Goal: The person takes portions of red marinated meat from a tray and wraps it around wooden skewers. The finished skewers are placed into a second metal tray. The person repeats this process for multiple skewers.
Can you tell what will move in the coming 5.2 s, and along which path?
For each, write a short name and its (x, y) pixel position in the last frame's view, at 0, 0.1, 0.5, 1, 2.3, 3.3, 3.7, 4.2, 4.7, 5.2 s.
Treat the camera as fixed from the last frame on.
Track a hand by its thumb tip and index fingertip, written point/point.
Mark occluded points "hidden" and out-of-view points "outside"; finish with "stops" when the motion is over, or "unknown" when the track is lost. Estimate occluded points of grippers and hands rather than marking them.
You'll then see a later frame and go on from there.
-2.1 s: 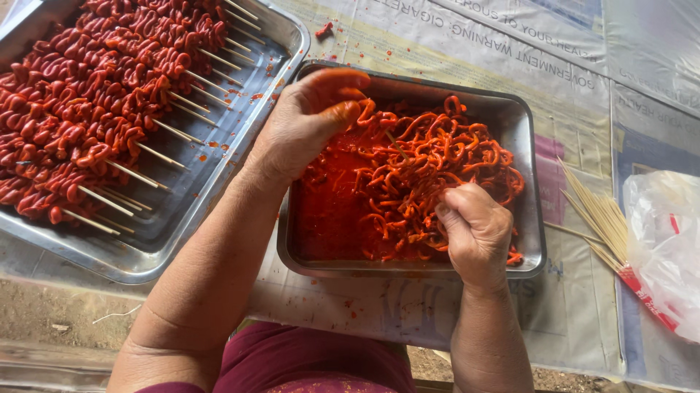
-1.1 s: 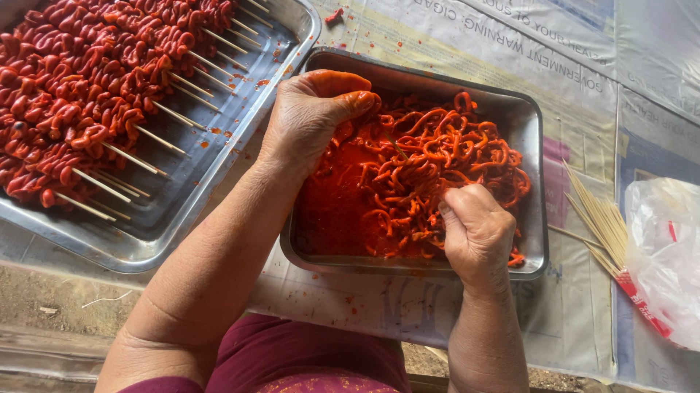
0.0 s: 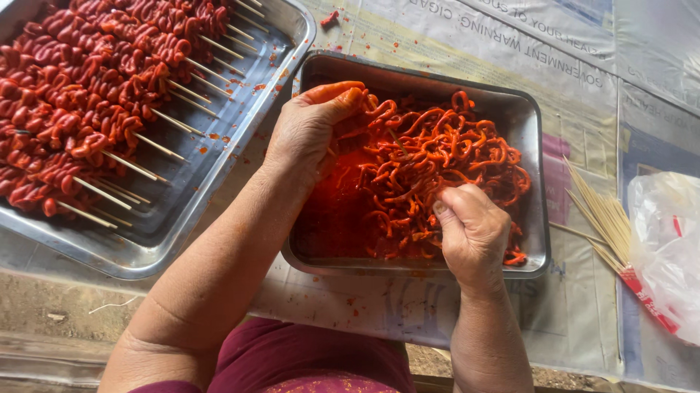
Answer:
wooden skewer with red meat: (407, 159) (407, 157) (407, 158) (409, 159) (406, 159) (410, 161) (410, 156) (415, 147) (407, 155) (406, 156)
left hand: (356, 85)/(364, 81) (351, 85)/(358, 82) (354, 91)/(357, 84) (359, 100)/(363, 94) (352, 93)/(356, 83) (361, 101)/(360, 89) (370, 106)/(378, 104) (364, 100)/(375, 116) (351, 90)/(364, 86) (356, 97)/(356, 82)

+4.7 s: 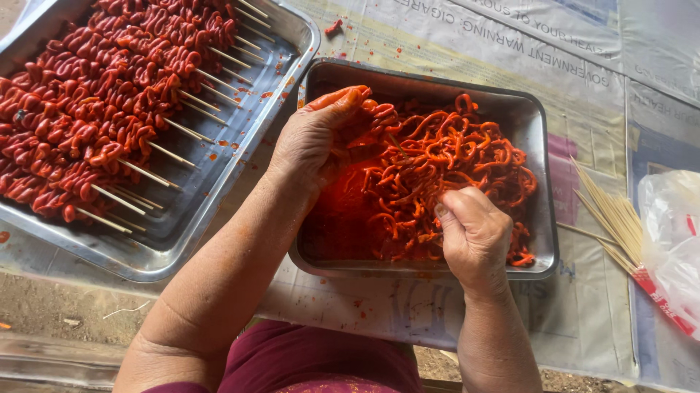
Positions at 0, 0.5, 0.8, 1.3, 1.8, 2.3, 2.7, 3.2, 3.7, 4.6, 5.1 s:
wooden skewer with red meat: (409, 156) (408, 157) (406, 156) (405, 158) (405, 156) (405, 156) (404, 160) (402, 157) (401, 138) (393, 135) (388, 137)
left hand: (353, 93)/(365, 89) (357, 100)/(358, 85) (362, 97)/(362, 83) (364, 100)/(373, 93) (364, 100)/(370, 96) (367, 106)/(377, 106) (373, 119)/(384, 116) (409, 154)/(412, 138) (407, 153)/(411, 128) (412, 169)/(415, 142) (402, 147)/(408, 123)
right hand: (441, 201)/(443, 198) (440, 203)/(441, 198) (437, 203)/(439, 199) (436, 204)/(437, 199) (438, 202)/(440, 199) (435, 203)/(438, 199) (435, 206)/(437, 198) (432, 207)/(439, 198) (438, 193)/(438, 187) (427, 189)/(430, 179) (420, 191)/(426, 187)

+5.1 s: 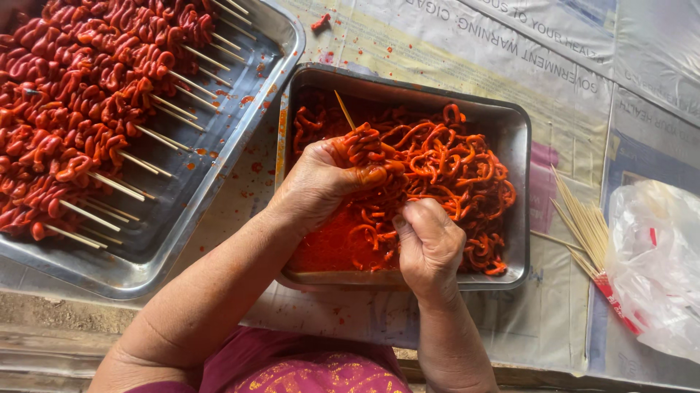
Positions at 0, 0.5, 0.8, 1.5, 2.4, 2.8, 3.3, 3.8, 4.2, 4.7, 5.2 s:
wooden skewer with red meat: (370, 158) (366, 164) (366, 164) (409, 156) (395, 162) (397, 161) (408, 158) (375, 163) (372, 164) (482, 160) (478, 159)
strand of red marinated meat: hidden hidden hidden hidden hidden hidden hidden hidden hidden (325, 181) (356, 159)
left hand: (382, 171)/(390, 145) (352, 130)/(363, 123) (365, 146)/(375, 141) (391, 202)/(403, 184) (377, 189)/(381, 189) (377, 202)/(384, 190) (332, 164)/(355, 137) (380, 184)/(384, 147) (380, 179)/(381, 153) (355, 128)/(359, 103) (330, 161)/(350, 159)
right hand: (397, 212)/(403, 210) (398, 215)/(401, 211) (394, 217)/(399, 212) (414, 205)/(414, 207) (406, 213)/(402, 208) (407, 214)/(404, 212) (415, 210)/(414, 211) (399, 213)/(401, 210) (406, 220)/(401, 211) (483, 212)/(486, 206) (480, 210)/(485, 208)

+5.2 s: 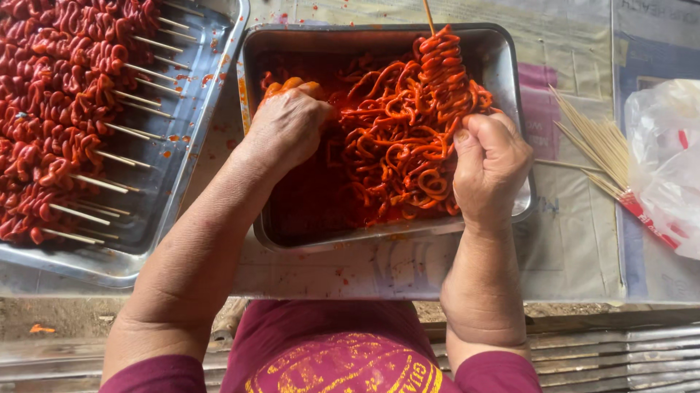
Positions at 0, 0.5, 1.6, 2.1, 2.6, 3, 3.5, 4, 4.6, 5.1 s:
wooden skewer with red meat: (445, 74) (435, 77) (479, 66) (511, 59) (446, 79) (405, 92) (397, 99) (383, 113) (377, 120) (376, 121)
strand of red marinated meat: (328, 114) (329, 103) (323, 103) (345, 82) (310, 71) (298, 65) (310, 82) (313, 67) (297, 64) (306, 69)
left hand: (306, 124)/(327, 119) (317, 83)/(318, 77) (320, 104)/(351, 70) (322, 75)/(345, 55) (302, 61)/(300, 45) (293, 65)/(312, 28) (312, 78)/(330, 54) (303, 46)/(309, 40) (299, 38)/(312, 35) (309, 45)/(320, 46)
right hand: (461, 130)/(465, 126) (458, 133)/(461, 129) (485, 123)/(484, 128) (512, 118)/(507, 124) (463, 135)/(466, 134) (433, 148)/(437, 143) (426, 150)/(430, 146) (421, 159)/(422, 153) (416, 161)/(417, 157) (415, 160)/(416, 156)

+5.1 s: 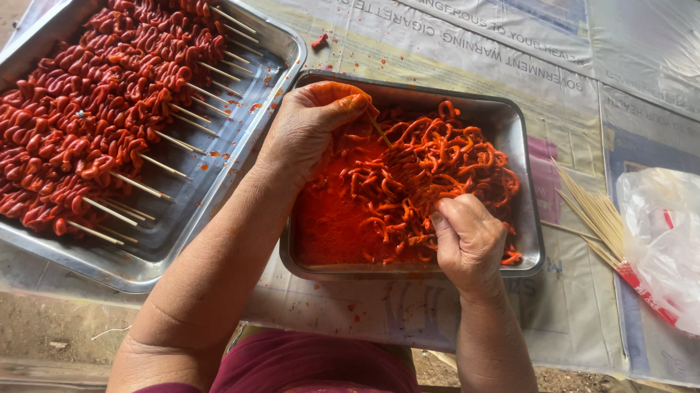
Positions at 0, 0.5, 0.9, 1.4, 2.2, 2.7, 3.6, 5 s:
strand of red marinated meat: (359, 118) (365, 118) (379, 120) (358, 107) (363, 120) (371, 117) (362, 116) (375, 117)
left hand: (359, 98)/(366, 99) (362, 100)/(366, 98) (375, 108)/(371, 116) (354, 90)/(363, 93) (362, 113)/(368, 112) (359, 117)/(367, 105) (357, 107)/(356, 90) (366, 104)/(362, 94)

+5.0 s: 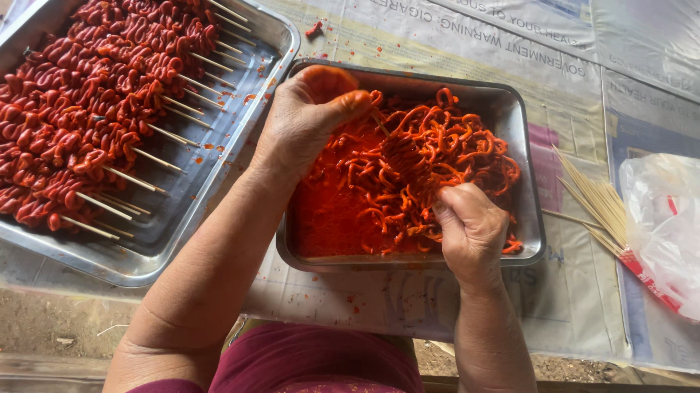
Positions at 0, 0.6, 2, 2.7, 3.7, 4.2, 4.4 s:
left hand: (359, 95)/(356, 86) (346, 89)/(356, 90) (350, 94)/(349, 80) (355, 104)/(351, 89) (351, 92)/(363, 94) (349, 91)/(359, 94) (357, 97)/(362, 99)

